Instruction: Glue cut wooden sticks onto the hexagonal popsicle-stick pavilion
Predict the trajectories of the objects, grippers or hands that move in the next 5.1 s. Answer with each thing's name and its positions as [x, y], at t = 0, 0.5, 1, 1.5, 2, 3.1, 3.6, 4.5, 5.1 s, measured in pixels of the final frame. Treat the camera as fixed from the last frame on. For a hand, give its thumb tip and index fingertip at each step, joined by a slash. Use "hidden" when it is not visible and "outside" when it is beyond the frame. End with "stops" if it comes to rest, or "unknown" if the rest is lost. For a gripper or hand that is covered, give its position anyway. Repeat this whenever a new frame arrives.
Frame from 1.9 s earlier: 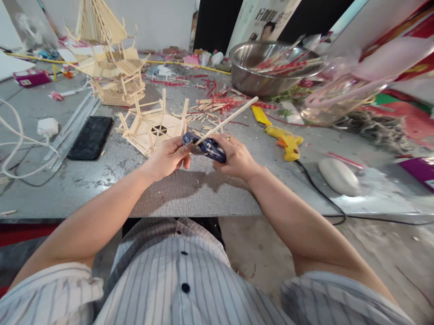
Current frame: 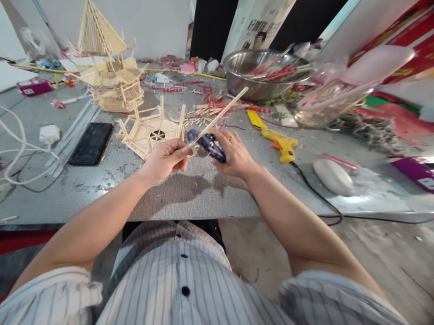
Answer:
blue pipe cutter: [207, 144] [228, 125] [227, 134] [227, 134] [227, 134] [227, 134] [227, 134] [243, 105] [260, 111]
long wooden stick: [218, 117] [215, 136] [209, 138] [196, 155] [196, 155] [196, 156] [191, 150] hidden hidden
left hand: [196, 149]/[187, 157] [189, 152]/[184, 163] [184, 154]/[184, 162] [188, 158]/[189, 167] [189, 160]/[189, 168] [191, 159]/[185, 169] [190, 152]/[188, 158] [189, 149]/[188, 157] [196, 155]/[194, 158]
right hand: [215, 158]/[207, 129] [220, 138]/[241, 124] [230, 129]/[231, 130] [197, 156]/[195, 154] [195, 159]/[200, 158] [197, 156]/[203, 159] [203, 155]/[203, 158] [240, 125]/[246, 125] [236, 141]/[242, 147]

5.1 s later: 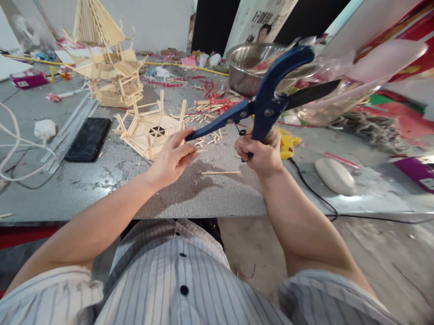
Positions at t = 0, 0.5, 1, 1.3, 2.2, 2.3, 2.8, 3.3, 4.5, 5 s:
blue pipe cutter: [266, 107] [226, 117] [219, 140] [217, 142] [210, 146] [211, 146] [210, 144] [208, 146] [210, 136] [212, 138]
left hand: [196, 153]/[194, 156] [204, 156]/[203, 165] [191, 146]/[191, 151] [193, 149]/[192, 155] [192, 148]/[186, 161] [193, 148]/[186, 161] [192, 141]/[183, 155] [194, 145]/[185, 157] [196, 142]/[190, 155] [193, 145]/[187, 152]
right hand: [238, 139]/[244, 144] [216, 154]/[200, 138] [221, 152]/[219, 130] [219, 154]/[216, 132] [217, 155]/[214, 138] [217, 155]/[215, 139] [217, 157]/[212, 136] [216, 158]/[210, 140] [214, 151]/[215, 145] [216, 153]/[214, 135]

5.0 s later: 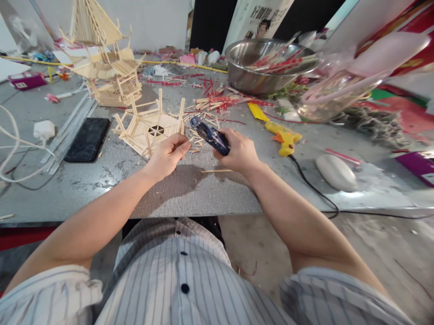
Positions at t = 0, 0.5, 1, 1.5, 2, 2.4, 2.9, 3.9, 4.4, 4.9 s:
blue pipe cutter: [211, 136] [207, 144] [207, 144] [207, 144] [230, 118] [226, 126] [225, 130] [220, 126] stops
long wooden stick: [191, 141] hidden hidden hidden [191, 141] [192, 162] [190, 163] stops
left hand: [193, 144]/[187, 151] [194, 145]/[186, 153] [192, 146]/[187, 153] [192, 145]/[186, 155] [191, 146]/[190, 150] [186, 162]/[187, 164] [187, 165]/[185, 165] [187, 168]/[183, 166] stops
right hand: [215, 151]/[213, 133] [214, 158]/[208, 137] [214, 158]/[208, 139] [214, 158]/[213, 145] [224, 134]/[233, 123] [218, 138]/[237, 126] [217, 137]/[235, 130] [213, 142]/[207, 138] [221, 140]/[216, 139] [210, 140]/[203, 139]

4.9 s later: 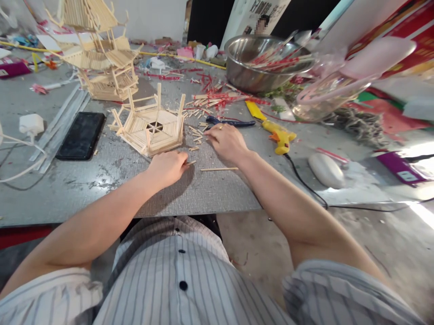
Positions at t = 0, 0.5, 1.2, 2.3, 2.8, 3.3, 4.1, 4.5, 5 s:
yellow hot glue gun: [280, 135] [280, 135] [280, 135] [280, 135] [280, 135] [277, 127] [253, 110] [217, 133] [210, 145]
short cut wooden piece: [205, 135] [199, 135] [160, 124] [185, 109] [127, 111] [131, 115] hidden hidden hidden
left hand: [187, 165]/[182, 167] [181, 144]/[179, 146] [156, 130]/[155, 136] [187, 121]/[185, 121] [136, 112]/[141, 109] [123, 107]/[136, 116] [188, 170]/[182, 177] [200, 194]/[195, 190] [202, 194]/[196, 190]
right hand: [208, 137]/[202, 137] [204, 139]/[199, 142] [209, 133]/[206, 131] [246, 108]/[245, 102] unknown

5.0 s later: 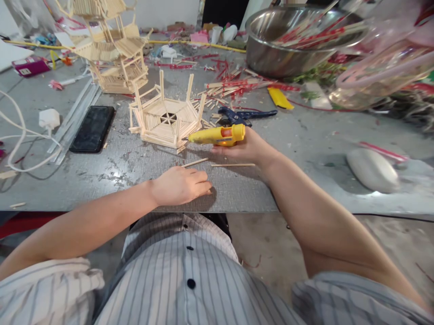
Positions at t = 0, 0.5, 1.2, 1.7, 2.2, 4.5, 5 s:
yellow hot glue gun: [221, 136] [215, 145] [214, 146] [215, 145] [215, 144] [231, 128] [338, 97]
right hand: [210, 153]/[204, 141] [204, 155]/[222, 151] [204, 154]/[220, 151] [205, 154]/[224, 151] [205, 152]/[224, 150] [219, 138]/[234, 137] [309, 106]/[322, 107]

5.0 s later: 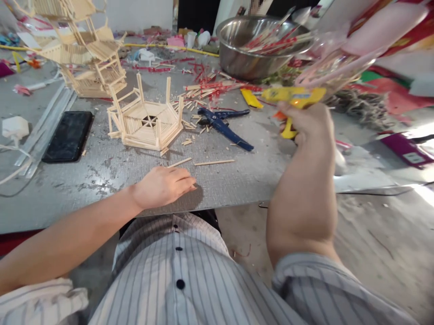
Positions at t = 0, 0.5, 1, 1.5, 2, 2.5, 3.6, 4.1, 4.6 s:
yellow hot glue gun: [294, 98] [277, 129] [277, 133] stops
short cut wooden piece: hidden hidden [182, 133] [172, 138] [169, 140] stops
left hand: [195, 187]/[192, 182] [191, 177]/[191, 173] [185, 136]/[185, 139] [167, 113]/[167, 108] [162, 125]/[163, 125] [159, 125]/[165, 127] [163, 125]/[165, 131] [163, 125]/[165, 133] [163, 125]/[163, 135]
right hand: [274, 107]/[283, 108] [269, 109]/[275, 132] [197, 128]/[203, 122] [169, 133]/[173, 130] [169, 140]/[167, 140] [171, 143]/[168, 142] [169, 145]/[166, 147] stops

